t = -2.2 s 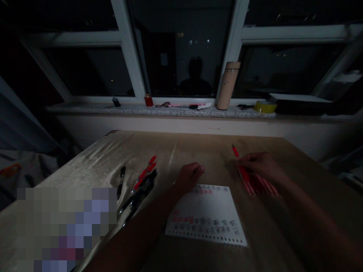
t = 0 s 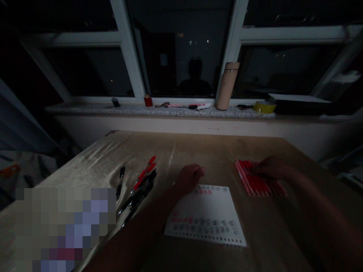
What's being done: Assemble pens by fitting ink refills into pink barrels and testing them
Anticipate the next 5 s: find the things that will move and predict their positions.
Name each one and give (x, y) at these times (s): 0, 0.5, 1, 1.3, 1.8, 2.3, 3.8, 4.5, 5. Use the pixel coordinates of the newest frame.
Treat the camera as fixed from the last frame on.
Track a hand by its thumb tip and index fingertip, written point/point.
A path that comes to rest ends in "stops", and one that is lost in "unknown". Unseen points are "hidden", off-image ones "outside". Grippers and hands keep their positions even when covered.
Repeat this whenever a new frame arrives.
red pen with clear barrel: (145, 172) (145, 172) (145, 172) (145, 172) (145, 172) (145, 172) (185, 158) (203, 160) (205, 161)
left hand: (204, 169)/(202, 178) (204, 169)/(202, 178) (204, 170)/(202, 179) (205, 172)/(201, 178) (202, 177)/(195, 182) (173, 182)/(179, 181) (184, 162)/(187, 159) (192, 161)/(191, 160) (193, 165)/(190, 162)

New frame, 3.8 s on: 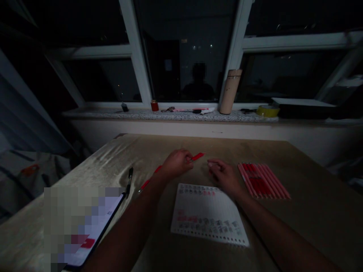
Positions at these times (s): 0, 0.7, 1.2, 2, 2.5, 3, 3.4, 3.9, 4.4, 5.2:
red pen with clear barrel: (190, 160) (207, 162) (209, 163) (209, 164) (209, 164) (209, 164) (207, 163) (206, 164) stops
left hand: (189, 164)/(191, 161) (197, 163)/(195, 162) (197, 167)/(195, 164) (198, 168)/(195, 166) (198, 169)/(196, 165) (198, 168)/(196, 165) (198, 166)/(196, 165) (196, 165)/(194, 169) (192, 161)/(191, 171) (192, 162)/(191, 170)
right hand: (210, 165)/(207, 164) (225, 159)/(221, 160) (227, 158)/(221, 161) (227, 157)/(219, 162) (225, 159)/(220, 162) (228, 158)/(219, 160) (224, 159)/(218, 161) (220, 161)/(218, 163) (218, 163)/(216, 164) (218, 163)/(216, 164)

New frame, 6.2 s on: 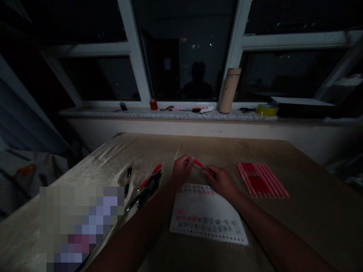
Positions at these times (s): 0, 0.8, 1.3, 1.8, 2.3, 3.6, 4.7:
left hand: (194, 158)/(191, 166) (196, 159)/(199, 162) (196, 160)/(200, 161) (198, 162)/(201, 163) (198, 162)/(200, 163) (199, 163)/(197, 165) (199, 164)/(199, 161)

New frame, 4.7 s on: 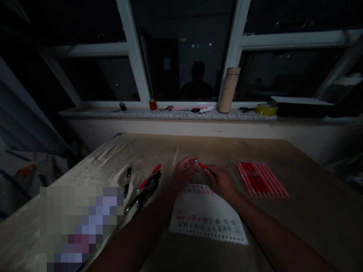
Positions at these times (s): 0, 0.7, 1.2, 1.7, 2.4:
left hand: (198, 163)/(198, 160) (196, 161)/(196, 164) (187, 155)/(187, 158) (183, 166)/(183, 164) (195, 161)/(196, 163)

